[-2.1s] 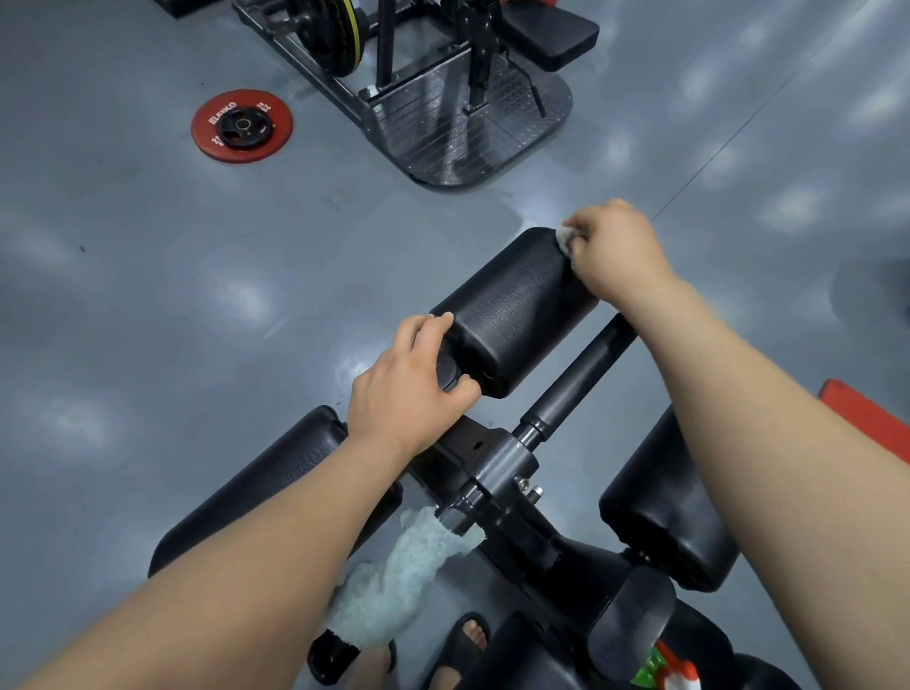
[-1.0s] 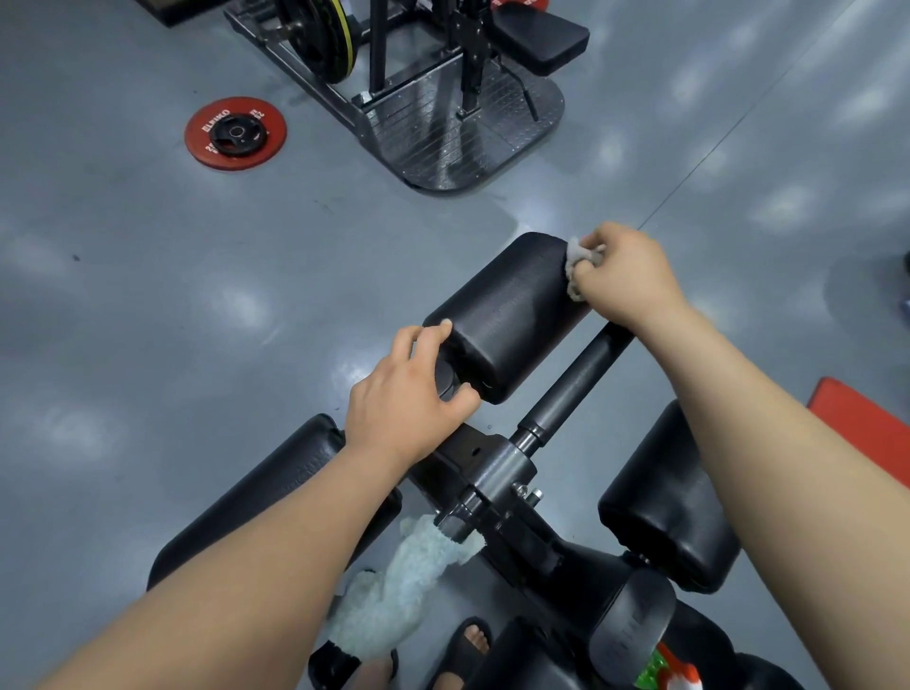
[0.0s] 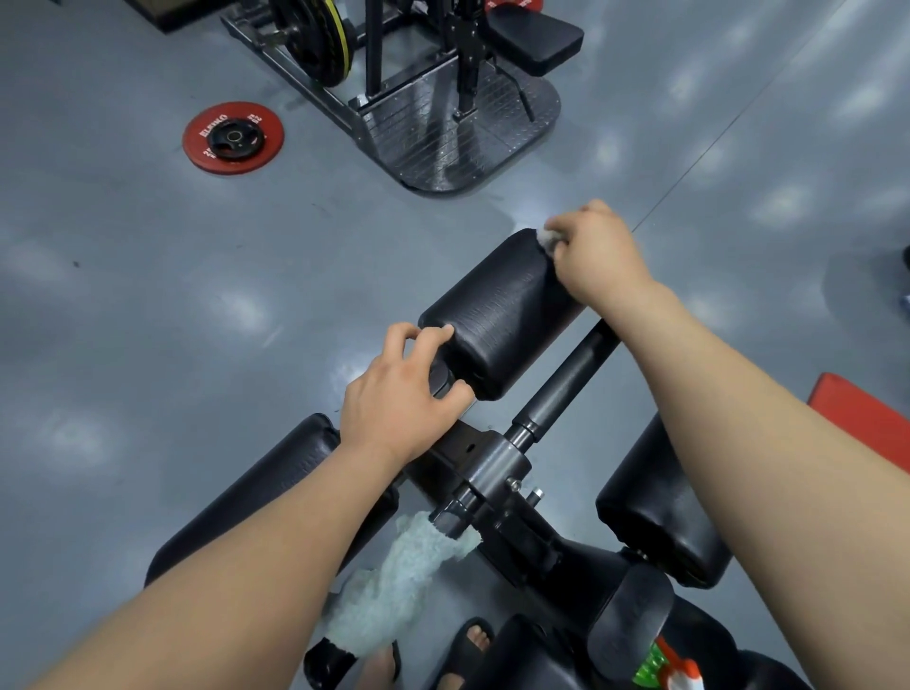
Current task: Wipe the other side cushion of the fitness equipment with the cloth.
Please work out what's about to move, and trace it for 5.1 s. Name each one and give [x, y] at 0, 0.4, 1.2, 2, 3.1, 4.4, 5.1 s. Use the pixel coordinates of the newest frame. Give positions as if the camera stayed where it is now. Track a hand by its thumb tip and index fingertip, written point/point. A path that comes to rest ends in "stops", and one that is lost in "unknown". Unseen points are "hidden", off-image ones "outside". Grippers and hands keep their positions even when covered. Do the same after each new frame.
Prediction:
beige and pink cloth: [549, 239] [519, 245] [559, 265] [554, 247] [495, 301] [548, 435] [550, 421]
black roller pad: [502, 312] [498, 315] [503, 312] [503, 312] [508, 304] [523, 296] [523, 296]
left hand: [457, 380]/[447, 333] [457, 378]/[449, 332] [457, 370]/[425, 311] [455, 368]/[422, 309] [454, 375]/[426, 333] [526, 416]/[544, 443] [520, 365]/[524, 376]
right hand: [572, 248]/[547, 254] [546, 251]/[528, 261] [578, 264]/[565, 259] [577, 258]/[561, 251] [500, 303]/[506, 299] [608, 440]/[639, 483] [660, 439]/[601, 450]

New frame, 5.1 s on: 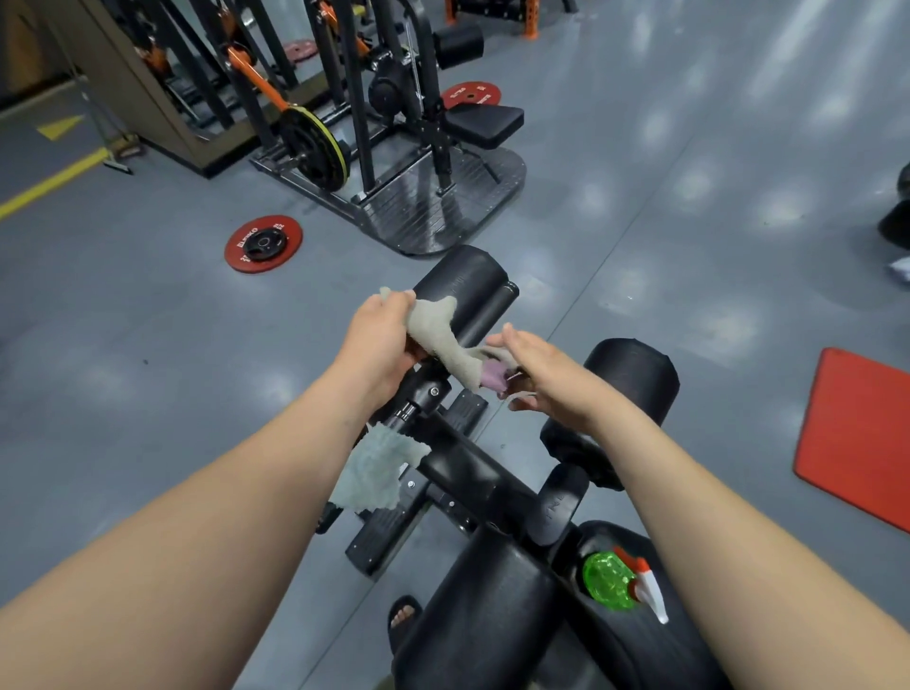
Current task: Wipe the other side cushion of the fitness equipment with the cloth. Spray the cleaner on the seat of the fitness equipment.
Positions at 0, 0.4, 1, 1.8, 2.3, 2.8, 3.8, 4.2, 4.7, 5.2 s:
beige and pink cloth: [452, 344] [461, 327] [449, 322] [480, 334] stops
light blue cloth: [375, 468] [375, 468] [375, 468] [375, 468] [343, 513] outside outside outside outside outside
green spray bottle: [616, 580] [616, 580] [616, 580] [616, 580] [616, 580] [616, 580] [640, 613] [582, 544] [549, 533] [616, 598]
left hand: [413, 301]/[415, 306] [411, 267]/[409, 286] [419, 266]/[414, 286] [391, 384]/[384, 399] [311, 525]/[348, 507] [442, 659]/[480, 671] outside outside outside outside
right hand: [500, 327]/[483, 353] [507, 338]/[516, 359] [467, 358]/[471, 366] [508, 414]/[508, 426] [472, 491]/[470, 502] [623, 626]/[623, 631] [667, 601]/[688, 616] [620, 564]/[623, 565] [522, 526]/[538, 514] [560, 601]/[543, 595]

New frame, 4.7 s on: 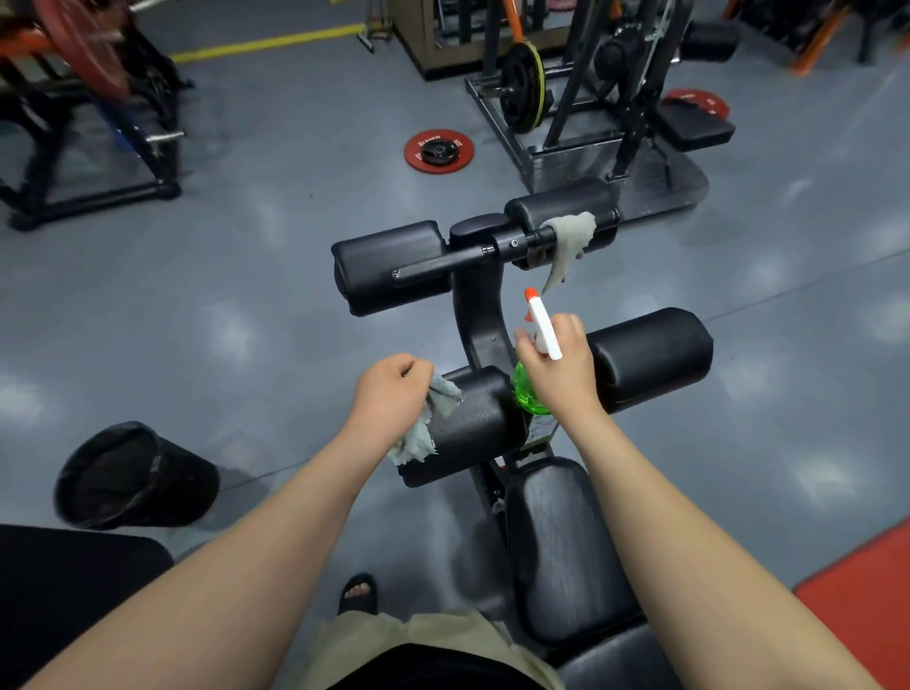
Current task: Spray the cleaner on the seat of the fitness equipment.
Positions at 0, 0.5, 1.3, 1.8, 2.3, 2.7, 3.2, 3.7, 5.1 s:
light blue cloth: [425, 420] [398, 423] [345, 467] [381, 446] [378, 422] [373, 430] [374, 428] [357, 475] [360, 469]
green spray bottle: [535, 381] [556, 438] [510, 619] [514, 623] [506, 627] [469, 653] [503, 617] [492, 610] [475, 619]
left hand: [419, 367]/[420, 390] [394, 377]/[371, 392] [358, 418]/[363, 422] [385, 447]/[394, 423] [386, 418]/[386, 403] [378, 422]/[386, 407] [379, 420]/[384, 403] [379, 412]/[382, 393] [385, 404]/[386, 401]
right hand: [522, 333]/[536, 338] [519, 382]/[510, 376] [457, 524]/[451, 514] [479, 505]/[474, 516] [476, 511]/[471, 515] [435, 537]/[432, 543] [476, 509]/[468, 510] [457, 499]/[455, 501] [436, 499]/[436, 502]

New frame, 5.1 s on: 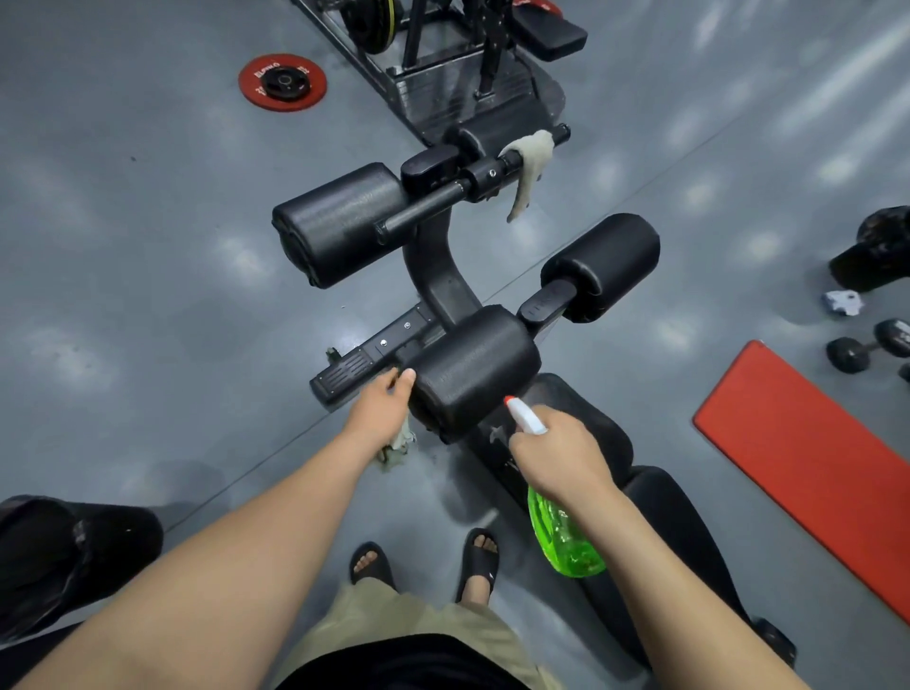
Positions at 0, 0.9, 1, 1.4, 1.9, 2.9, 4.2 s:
light blue cloth: [398, 442] [409, 459] [413, 460] [404, 457] [401, 447] [403, 447] [552, 390]
green spray bottle: [562, 526] [543, 504] [549, 503] [586, 492] [547, 524] [566, 529] [584, 414]
black roller pad: [473, 371] [474, 369] [474, 368] [472, 370] [474, 371] [476, 369] [508, 347]
left hand: [409, 371]/[399, 368] [433, 401]/[406, 369] [434, 407]/[407, 372] [427, 396]/[400, 368] [399, 373]/[399, 371] [418, 374]/[401, 372] [546, 369]/[549, 363]
right hand: [527, 438]/[525, 441] [504, 424]/[501, 426] [513, 421]/[507, 423] [560, 408]/[552, 414] [509, 440]/[510, 444] [522, 445]/[523, 451] [588, 414]/[591, 417]

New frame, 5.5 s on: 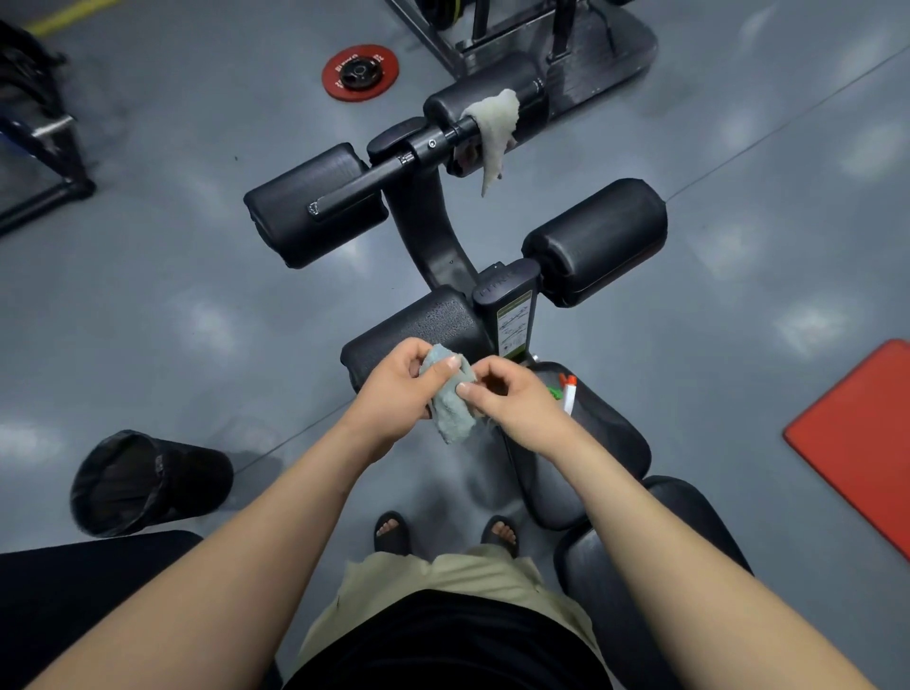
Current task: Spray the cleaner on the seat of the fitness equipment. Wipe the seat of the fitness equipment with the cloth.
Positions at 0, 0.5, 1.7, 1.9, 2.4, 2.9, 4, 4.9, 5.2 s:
light blue cloth: [451, 393] [445, 394] [456, 371] [458, 363] [465, 341] [472, 343] [448, 302] [370, 349] [356, 356]
black roller pad: [417, 334] [417, 334] [417, 334] [417, 334] [407, 350] [403, 346] [397, 344] [408, 336] [409, 335]
left hand: [454, 359]/[442, 368] [414, 354]/[408, 337] [447, 357]/[447, 365] [438, 348]/[443, 359] [348, 333]/[355, 323] [361, 361]/[364, 343] [364, 357]/[367, 341] [342, 358]/[364, 342] [344, 356]/[363, 335]
right hand: [458, 388]/[466, 389] [460, 372]/[467, 369] [465, 362]/[458, 358] [453, 361]/[454, 349] [469, 348]/[461, 325] [478, 355]/[463, 326] [448, 300]/[450, 303] [377, 351]/[376, 355] [361, 361]/[360, 363]

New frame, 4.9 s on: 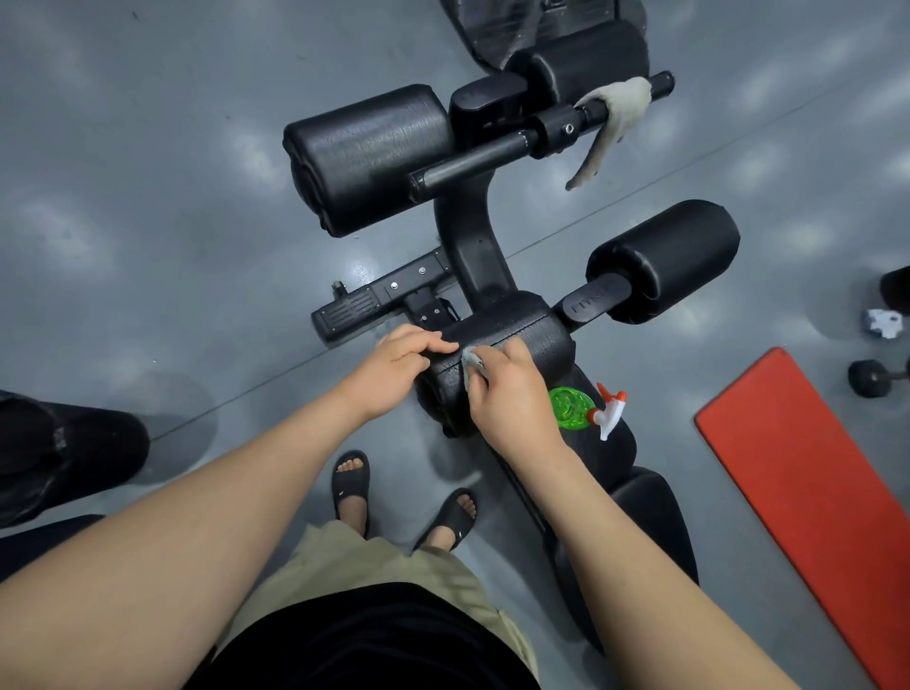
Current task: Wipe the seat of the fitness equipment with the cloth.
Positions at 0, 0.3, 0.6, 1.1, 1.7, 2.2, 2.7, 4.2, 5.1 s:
light blue cloth: [471, 366] [454, 373] [439, 379] [437, 415] [540, 345] [519, 361] [526, 339] [538, 338] [443, 397]
left hand: [419, 366]/[454, 353] [421, 364]/[450, 344] [421, 361]/[443, 340] [414, 360]/[440, 340] [416, 362]/[444, 344] [421, 364]/[450, 345] [424, 368]/[453, 349] [433, 374]/[456, 353] [407, 360]/[430, 354]
right hand: [480, 370]/[477, 374] [463, 381]/[459, 382] [449, 395]/[444, 389] [451, 417]/[434, 413] [546, 346]/[531, 331] [530, 364]/[515, 345] [534, 347]/[524, 336] [548, 347]/[535, 336] [462, 416]/[441, 395]

